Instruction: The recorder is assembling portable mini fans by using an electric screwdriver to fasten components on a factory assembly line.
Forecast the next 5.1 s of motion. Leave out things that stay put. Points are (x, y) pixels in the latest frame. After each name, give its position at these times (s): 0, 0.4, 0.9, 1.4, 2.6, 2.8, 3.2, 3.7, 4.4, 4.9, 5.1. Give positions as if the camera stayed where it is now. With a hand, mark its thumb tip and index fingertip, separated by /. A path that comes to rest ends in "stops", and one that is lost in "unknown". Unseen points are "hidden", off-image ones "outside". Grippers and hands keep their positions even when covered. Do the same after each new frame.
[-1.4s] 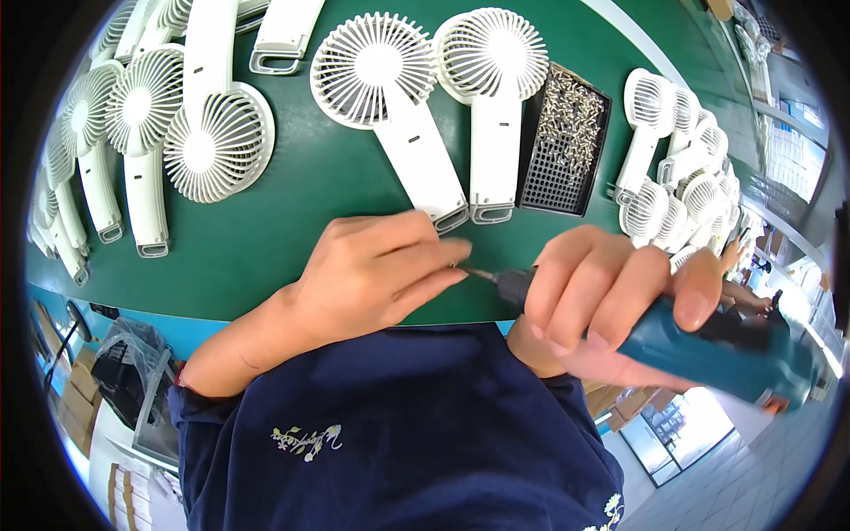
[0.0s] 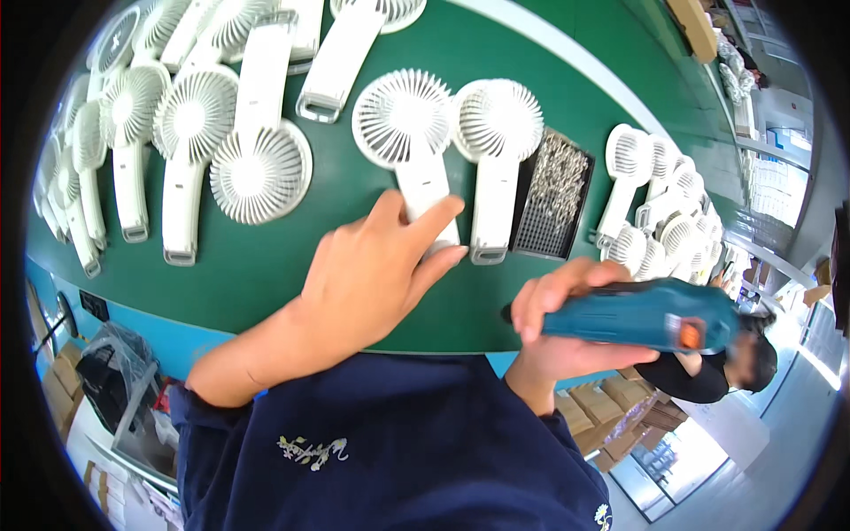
teal electric screwdriver: (624, 316) (483, 281) (516, 306) (492, 267) (683, 366) (686, 335) (678, 313) (665, 314) (546, 254) (558, 263) (560, 277)
white handheld mini fan: (416, 159) (361, 183) (355, 183) (380, 166) (713, 314) (661, 315) (660, 306) hidden hidden hidden hidden
white handheld mini fan: (497, 162) (497, 162) (497, 162) (497, 162) (497, 162) (497, 162) (497, 162) (465, 130) (426, 141) (440, 139) (436, 130)
left hand: (442, 255)/(452, 201) (405, 283)/(391, 241) (384, 212)/(418, 192) (431, 210)/(451, 192) (435, 226)/(426, 143) (455, 217)/(439, 140) (475, 184)/(442, 138) (432, 165)/(401, 133) (456, 150)/(460, 174) (471, 132)/(471, 172) (450, 107)/(459, 149)
right hand: (656, 366)/(601, 261) (421, 315)/(448, 259) (425, 309)/(464, 282) (435, 284)/(469, 237) (680, 348)/(685, 349) (691, 317)/(688, 318) (680, 297)/(676, 300) (686, 307)/(680, 301) (451, 263)/(484, 230) (467, 261)/(487, 244) (467, 273)/(498, 254)

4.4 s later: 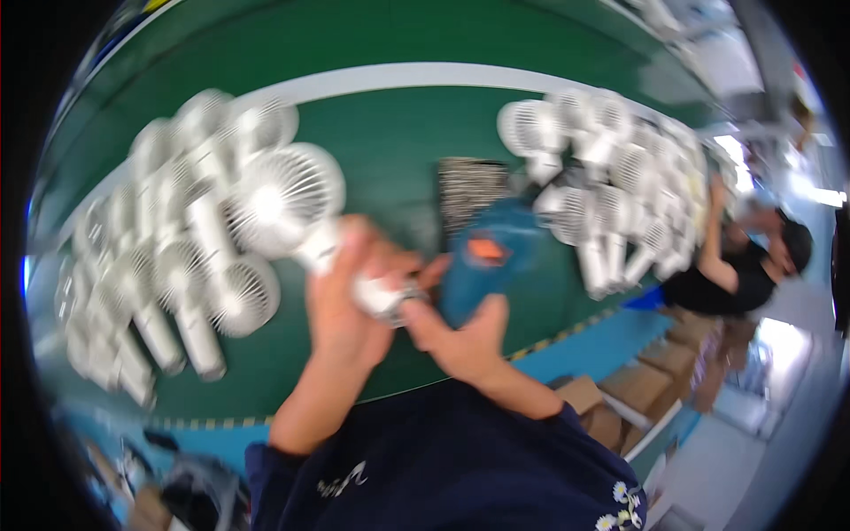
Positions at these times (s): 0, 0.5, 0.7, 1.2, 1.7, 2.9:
teal electric screwdriver: (483, 263) (493, 267) (498, 278) (511, 300) (477, 259) (506, 371)
white handheld mini fan: (316, 239) (324, 233) (315, 230) (338, 226) (335, 213) (279, 311)
left hand: (348, 229)/(361, 243) (348, 212)/(369, 238) (325, 203)/(352, 225) (370, 228)/(405, 254) (371, 265)/(401, 206) (370, 355)/(334, 274)
right hand: (402, 308)/(422, 268) (411, 302)/(426, 279) (415, 311)/(435, 283) (416, 316)/(439, 290) (447, 278)/(430, 267) (383, 349)/(427, 319)

